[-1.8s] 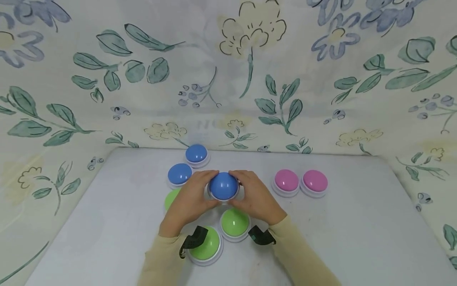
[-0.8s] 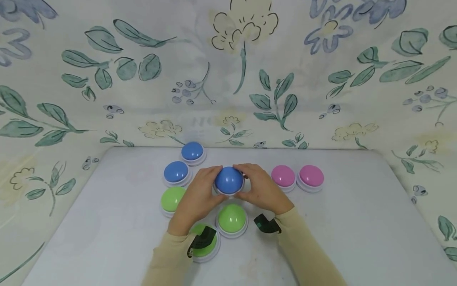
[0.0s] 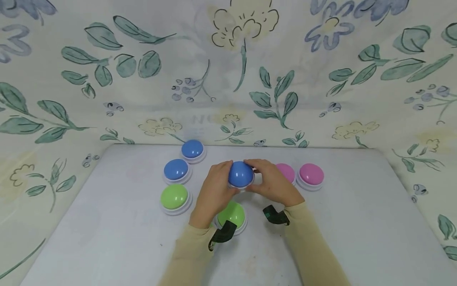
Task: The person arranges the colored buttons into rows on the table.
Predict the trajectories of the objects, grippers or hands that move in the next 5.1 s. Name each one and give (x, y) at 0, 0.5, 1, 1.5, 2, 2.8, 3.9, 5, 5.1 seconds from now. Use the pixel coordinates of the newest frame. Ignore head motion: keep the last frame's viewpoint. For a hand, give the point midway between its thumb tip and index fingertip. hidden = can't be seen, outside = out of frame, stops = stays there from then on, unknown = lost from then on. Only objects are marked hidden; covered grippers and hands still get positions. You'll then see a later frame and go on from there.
blue button with white base: (241, 175) (249, 173) (254, 173) (256, 173) (256, 174) stops
left hand: (224, 175) (233, 173) (237, 173) (238, 173) (240, 173) (239, 174) (235, 170) unknown
right hand: (233, 175) (241, 174) (246, 173) (248, 172) (250, 173) (248, 173) (245, 172) (237, 169) (235, 170)

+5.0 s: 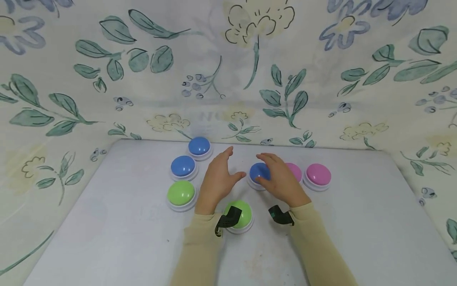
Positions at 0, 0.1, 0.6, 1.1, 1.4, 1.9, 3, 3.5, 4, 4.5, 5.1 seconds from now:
right hand: (244, 167) (243, 168) (233, 169) (221, 169) (215, 167) (201, 165) (184, 165) (183, 164) stops

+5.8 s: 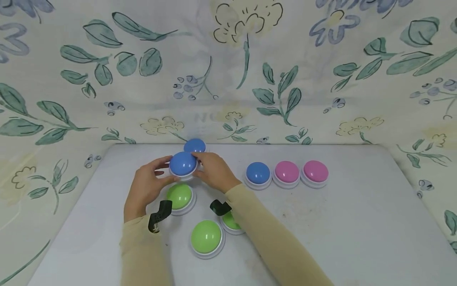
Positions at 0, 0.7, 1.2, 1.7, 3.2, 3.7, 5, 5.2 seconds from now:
blue button with white base: (183, 164) (195, 164) (204, 164) (209, 165) (224, 170) (227, 173) (229, 176) (229, 176)
left hand: (164, 167) (176, 165) (185, 166) (190, 166) (206, 171) (208, 173) (211, 176) (211, 176)
right hand: (182, 163) (193, 163) (201, 164) (207, 166) (221, 169) (223, 171) stops

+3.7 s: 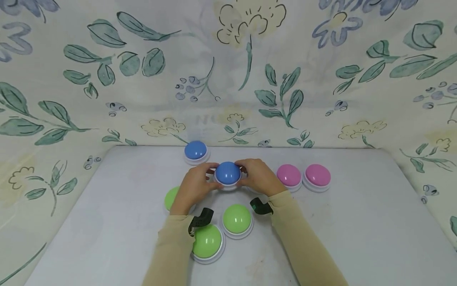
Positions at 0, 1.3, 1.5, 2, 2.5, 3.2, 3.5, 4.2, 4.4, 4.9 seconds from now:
left hand: (209, 175) (212, 178) (212, 178) (212, 178) (209, 173) (204, 167) (203, 167) (213, 187) (217, 193) (221, 206)
right hand: (224, 174) (225, 175) (224, 176) (225, 175) (224, 170) (219, 167) (218, 171) (227, 193) (229, 200) (232, 209)

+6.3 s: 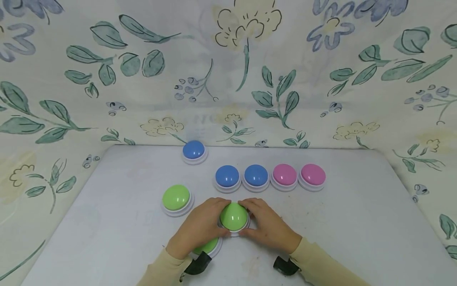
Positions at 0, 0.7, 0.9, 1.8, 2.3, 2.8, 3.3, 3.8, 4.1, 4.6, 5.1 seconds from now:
green button with white base: (234, 218) (237, 216) (240, 216) (257, 217) (271, 217) (285, 217) (296, 214) (305, 212) (310, 211) (314, 209) (317, 208)
left hand: (219, 216) (222, 213) (224, 213) (241, 214) (255, 213) (267, 213) (279, 211) (287, 207) (292, 207) (297, 206) (299, 204)
right hand: (227, 215) (231, 214) (233, 214) (250, 215) (263, 216) (277, 216) (288, 214) (296, 210) (302, 209) (305, 208) (306, 207)

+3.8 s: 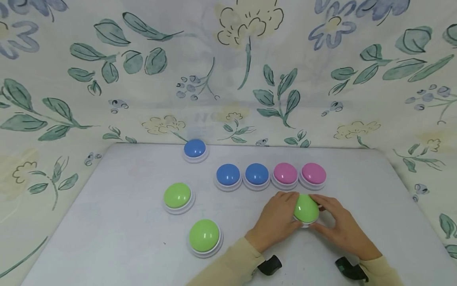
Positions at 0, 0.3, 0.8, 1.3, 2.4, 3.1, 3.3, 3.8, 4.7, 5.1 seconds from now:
green button with white base: (306, 211) (310, 209) (315, 208) (318, 206) (321, 206) stops
left hand: (288, 206) (292, 205) (298, 204) (300, 203) (300, 202) (300, 201) (300, 200) (301, 200) (297, 193) (289, 193)
right hand: (297, 209) (302, 208) (306, 207) (307, 205) (310, 205) (313, 203) (314, 202) (315, 202) (318, 199) (313, 200)

